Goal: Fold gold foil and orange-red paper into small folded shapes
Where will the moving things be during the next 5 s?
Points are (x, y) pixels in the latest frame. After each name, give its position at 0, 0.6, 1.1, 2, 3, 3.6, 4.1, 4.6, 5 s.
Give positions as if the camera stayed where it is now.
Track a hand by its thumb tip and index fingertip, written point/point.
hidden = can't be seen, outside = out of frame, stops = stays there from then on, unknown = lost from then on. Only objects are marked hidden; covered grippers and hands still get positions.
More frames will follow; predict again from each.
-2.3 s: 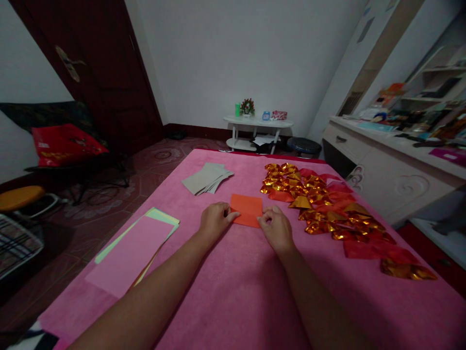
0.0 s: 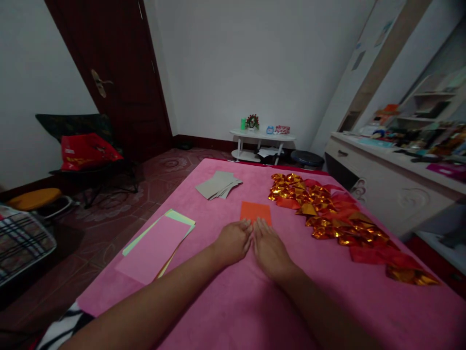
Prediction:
left hand: (253, 238)/(256, 231) (246, 239)/(247, 238) (253, 236)/(249, 213) (250, 208)/(251, 208) (253, 210)/(254, 213) (251, 212)/(249, 207) stops
right hand: (257, 239)/(254, 223) (270, 235)/(271, 227) (266, 227)/(270, 225) (263, 216)/(263, 209) (269, 213)/(272, 215) (270, 212)/(278, 214) (270, 213)/(273, 205) (274, 210)/(275, 212) (274, 209)/(276, 212)

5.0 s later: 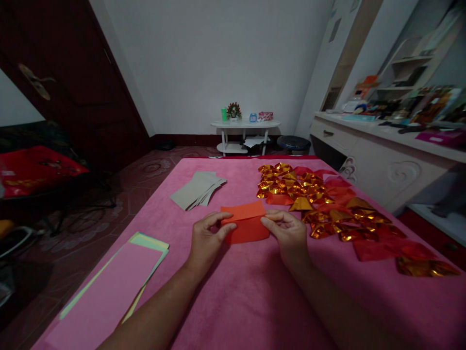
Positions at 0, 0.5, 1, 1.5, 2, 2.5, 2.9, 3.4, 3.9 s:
orange-red paper sheet: (245, 223) (248, 225) (246, 229) (248, 234) (248, 234) (248, 230) (249, 234) (251, 233) (251, 227)
left hand: (234, 224)/(232, 215) (233, 223)/(232, 223) (234, 225)/(232, 227) (243, 231)/(247, 229) (243, 229)/(245, 232) (239, 226)/(242, 229) (242, 228)/(244, 231) (238, 226)/(240, 229) (236, 225)/(241, 229)
right hand: (263, 217)/(265, 219) (263, 218)/(269, 217) (258, 220)/(259, 219) (253, 224)/(255, 224) (250, 228)/(251, 229) (258, 222)/(261, 222) (256, 224)/(260, 215) (264, 218)/(264, 221) (265, 217)/(269, 218)

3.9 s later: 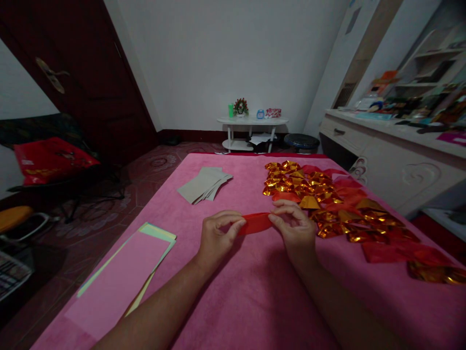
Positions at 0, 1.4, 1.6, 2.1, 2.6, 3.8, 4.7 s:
orange-red paper sheet: (257, 223) (258, 225) (257, 228) (257, 233) (253, 232) (251, 234) (261, 222)
left hand: (243, 220)/(247, 224) (244, 221)/(248, 223) (244, 220)/(245, 223) (243, 221)/(240, 219) (246, 220)/(249, 224) (238, 222)/(239, 223) (222, 200)/(225, 209)
right hand: (272, 214)/(276, 215) (273, 213)/(277, 212) (273, 214)/(278, 212) (273, 214)/(278, 212) (264, 218)/(268, 215) (259, 221)/(256, 225) (261, 223)/(264, 229)

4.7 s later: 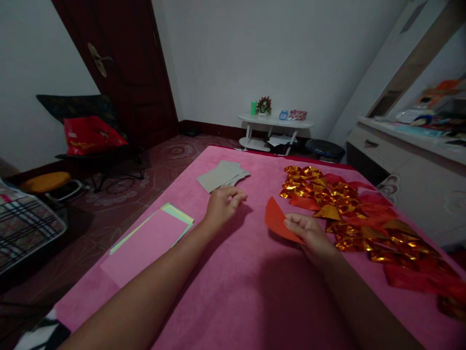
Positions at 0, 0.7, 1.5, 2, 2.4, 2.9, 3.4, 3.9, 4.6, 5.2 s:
orange-red paper sheet: (280, 222) (286, 222) (269, 208) (251, 225) (275, 215) (261, 236) (268, 222) (263, 223) (263, 227) (265, 234)
left hand: (244, 194)/(245, 203) (274, 220)/(268, 223) (262, 210)/(255, 214) (242, 192)/(240, 212) (269, 213)/(270, 222) (262, 210)/(250, 227) (260, 225)/(264, 206) (257, 207)/(258, 214) (252, 212)/(252, 204) (251, 225)/(258, 229)
right hand: (281, 223)/(282, 229) (273, 234)/(267, 241) (261, 221)/(260, 232) (246, 237)/(248, 251) (260, 225)/(261, 240) (274, 218)/(273, 219) (288, 214)/(286, 214) (279, 219)/(282, 212) (280, 216)/(285, 212) (287, 232)/(273, 229)

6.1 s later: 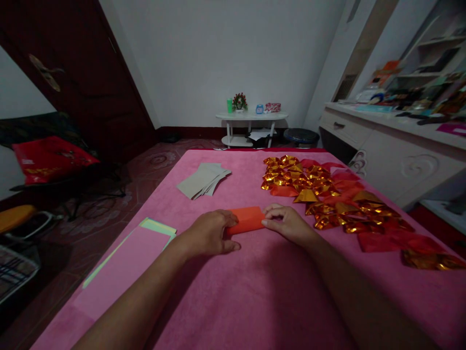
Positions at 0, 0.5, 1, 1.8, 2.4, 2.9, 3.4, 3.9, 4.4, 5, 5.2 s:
orange-red paper sheet: (246, 220) (246, 218) (244, 219) (244, 210) (243, 202) (244, 203) (246, 204) (246, 204) (244, 205) (242, 210) (242, 210)
left hand: (239, 247)/(240, 230) (236, 219)/(231, 223) (235, 225)/(226, 214) (233, 209)/(232, 195) (235, 212)/(232, 202) (235, 206)/(237, 217) (236, 207)/(237, 211) (237, 208)/(237, 214) (234, 209)/(233, 218) (231, 214)/(230, 217) (230, 214)/(230, 217)
right hand: (263, 221)/(267, 228) (264, 219)/(268, 226) (258, 220)/(264, 211) (254, 206)/(261, 202) (255, 207)/(255, 210) (260, 205)/(257, 209) (260, 206)/(262, 216) (260, 206)/(266, 215) (260, 207)/(262, 211) (257, 217)/(258, 218) (258, 218)/(256, 222)

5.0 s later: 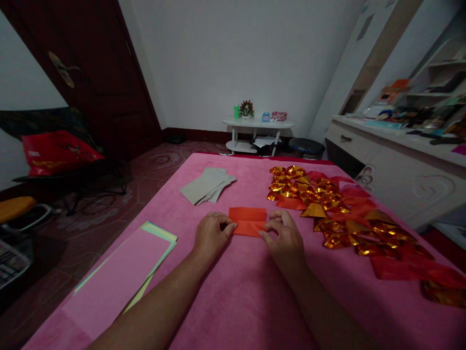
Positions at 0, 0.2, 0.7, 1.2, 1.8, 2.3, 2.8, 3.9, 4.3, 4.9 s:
left hand: (235, 224)/(234, 228) (235, 225)/(234, 228) (233, 224)/(232, 226) (231, 222)/(232, 226) (230, 219)/(230, 222) (229, 222)/(229, 225) (229, 222)/(227, 223) (233, 218)/(228, 205) (230, 227)/(229, 216) (238, 228)/(246, 230)
right hand: (263, 230)/(264, 232) (263, 231)/(262, 235) (262, 227)/(266, 232) (267, 227)/(270, 233) (270, 224)/(269, 231) (268, 224)/(270, 232) (265, 224)/(268, 227) (261, 219)/(270, 231) (263, 229)/(264, 235) (261, 230)/(265, 223)

